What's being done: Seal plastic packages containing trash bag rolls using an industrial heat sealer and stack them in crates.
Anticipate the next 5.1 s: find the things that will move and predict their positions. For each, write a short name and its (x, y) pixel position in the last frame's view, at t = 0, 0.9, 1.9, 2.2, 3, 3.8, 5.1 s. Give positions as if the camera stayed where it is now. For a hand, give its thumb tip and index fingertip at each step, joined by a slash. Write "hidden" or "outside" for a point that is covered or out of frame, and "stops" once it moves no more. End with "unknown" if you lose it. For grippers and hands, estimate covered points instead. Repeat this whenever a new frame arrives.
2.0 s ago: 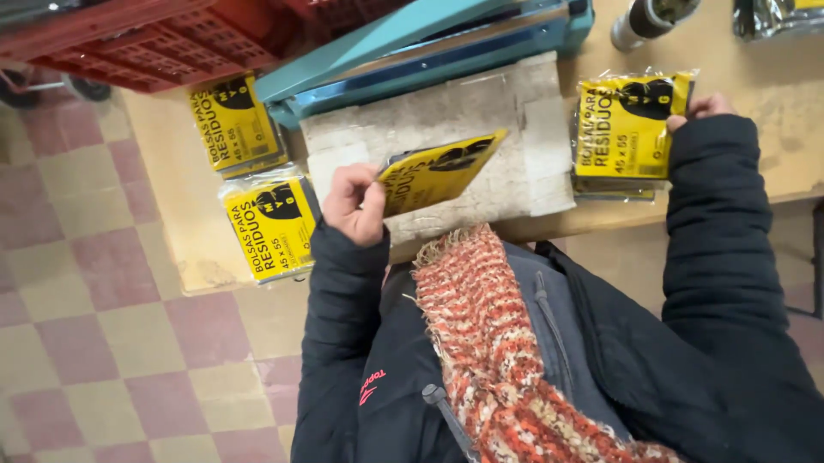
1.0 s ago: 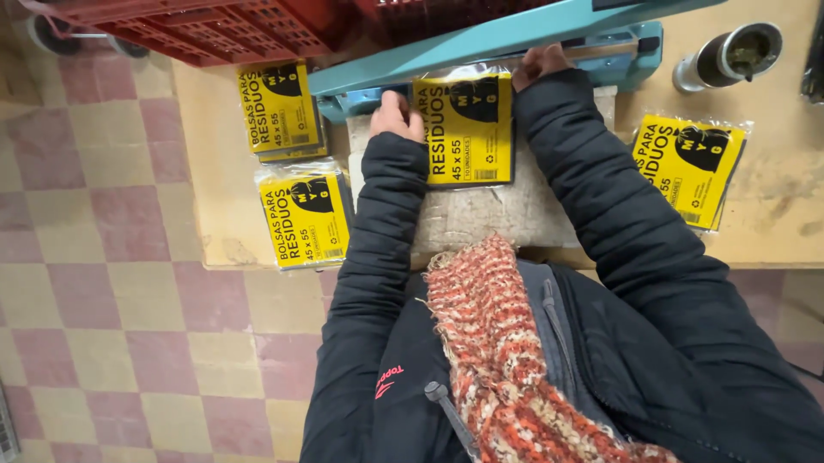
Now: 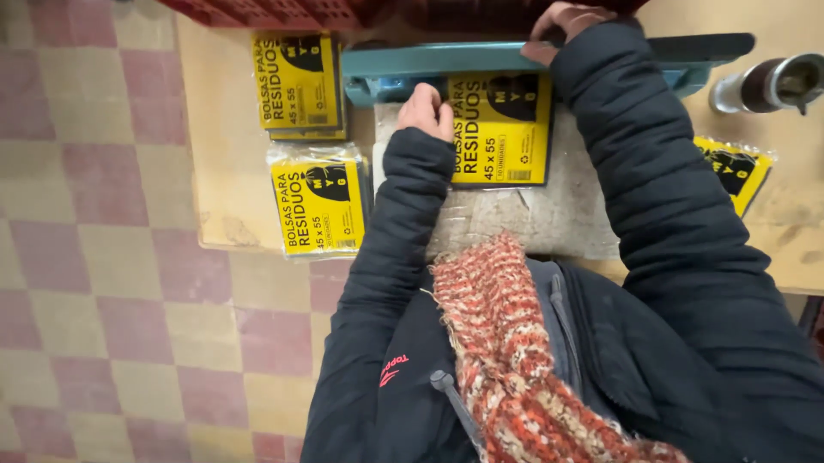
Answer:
teal heat sealer: (534, 59) (528, 62) (559, 64) (559, 64) (559, 64) (559, 64) (546, 80)
yellow trash bag package: (500, 129) (499, 132) (514, 132) (567, 137) (760, 210) stops
yellow trash bag package: (297, 82) (300, 96) (318, 153) (431, 160) (518, 171) (519, 140) (532, 145)
left hand: (437, 107)/(428, 108) (268, 102)/(259, 104) (255, 154)/(246, 148) (355, 182)/(352, 174) (453, 147)/(453, 138) (462, 100)/(447, 110) (407, 149)/(393, 158)
right hand: (525, 54)/(539, 38) (524, 51)/(539, 41) (541, 123)/(567, 99) (600, 131)/(624, 113) (560, 140)/(555, 138) (566, 83)/(581, 79) (548, 67)/(561, 37)

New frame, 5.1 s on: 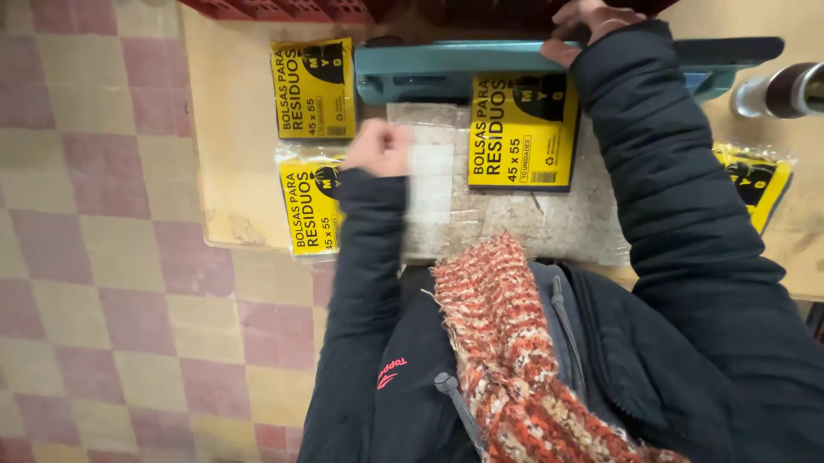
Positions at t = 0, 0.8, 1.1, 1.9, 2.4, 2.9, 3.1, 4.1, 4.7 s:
teal heat sealer: (547, 59) (562, 58) (566, 51) (569, 52) (569, 52) (569, 52) (569, 52) (559, 43) (563, 41)
yellow trash bag package: (523, 131) (523, 131) (523, 131) (514, 112) (695, 192) (762, 189) stops
yellow trash bag package: (317, 206) (321, 190) (326, 170) (383, 178) (500, 186) (514, 142) (516, 126) (524, 114) (535, 118)
left hand: (403, 127)/(390, 136) (270, 159)/(266, 166) (275, 150)/(269, 149) (317, 177)/(314, 173) (422, 160)/(423, 158) (455, 102)/(449, 101) (459, 90)/(452, 82) (468, 78)/(463, 69) (297, 81)/(265, 78)
right hand: (550, 47)/(565, 15) (560, 39)/(572, 22) (553, 33)/(560, 17) (549, 99)/(571, 84) (717, 175)/(750, 169) (561, 90)/(566, 88) (567, 70)/(581, 68) (544, 31)/(558, 6) (564, 37)/(571, 18)

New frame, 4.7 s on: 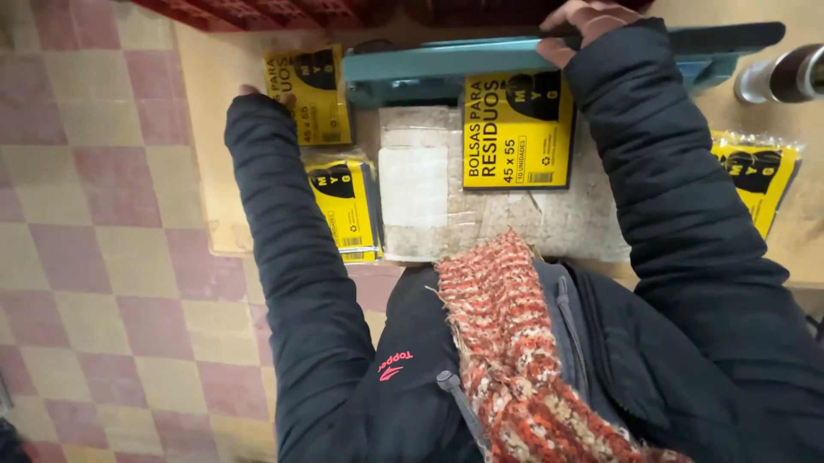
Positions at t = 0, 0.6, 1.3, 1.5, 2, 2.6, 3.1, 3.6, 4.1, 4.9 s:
teal heat sealer: (543, 57) (551, 56) (558, 71) (541, 69) (541, 69) (541, 69) (541, 69) (541, 69) (528, 61) (535, 67)
yellow trash bag package: (518, 131) (518, 131) (518, 131) (518, 131) (551, 128) (729, 197) stops
yellow trash bag package: (306, 96) (301, 86) (354, 218) (354, 215) (405, 203) (517, 214) (497, 140) (500, 128) (500, 132) (509, 136)
yellow trash bag package: (339, 203) (339, 203) (339, 203) (339, 203) (339, 203) (339, 203) (339, 203) (339, 203) (339, 203) (317, 209)
left hand: (288, 100)/(257, 98) (272, 85)/(254, 79) (317, 203)/(310, 192) (318, 207)/(308, 199) (352, 199)/(347, 189) (451, 187)/(452, 178) (439, 97)/(426, 102) (446, 81)/(438, 84) (451, 90)/(440, 94) (278, 189)/(270, 193)
right hand: (548, 46)/(555, 27) (551, 44)/(560, 25) (577, 35)/(591, 10) (579, 70)/(589, 61) (590, 122)/(608, 90) (587, 203)/(598, 162) (547, 79)/(557, 73) (540, 72)/(544, 69) (533, 46)/(542, 31) (549, 57)/(549, 35)

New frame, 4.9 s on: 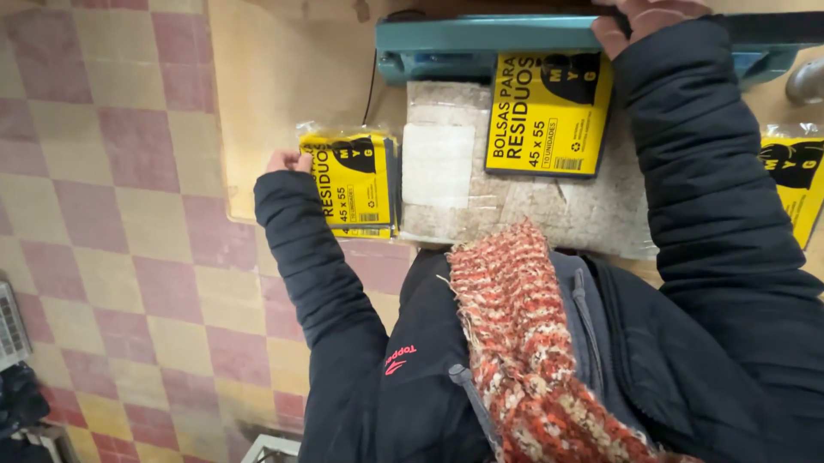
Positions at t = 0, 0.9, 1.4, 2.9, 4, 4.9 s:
yellow trash bag package: (548, 113) (548, 113) (590, 104) outside stops
yellow trash bag package: (345, 177) (356, 199) (445, 208) (574, 100) (570, 95) (565, 132)
left hand: (303, 157)/(295, 161) (310, 168)/(303, 156) (331, 173)/(333, 167) (484, 53)/(472, 61) (502, 92)/(477, 75) (507, 91)/(490, 84)
right hand: (605, 27)/(607, 2) (632, 28)/(631, 26) (628, 101)/(660, 67) (600, 43)/(601, 35) (588, 20)/outside (631, 4)/outside

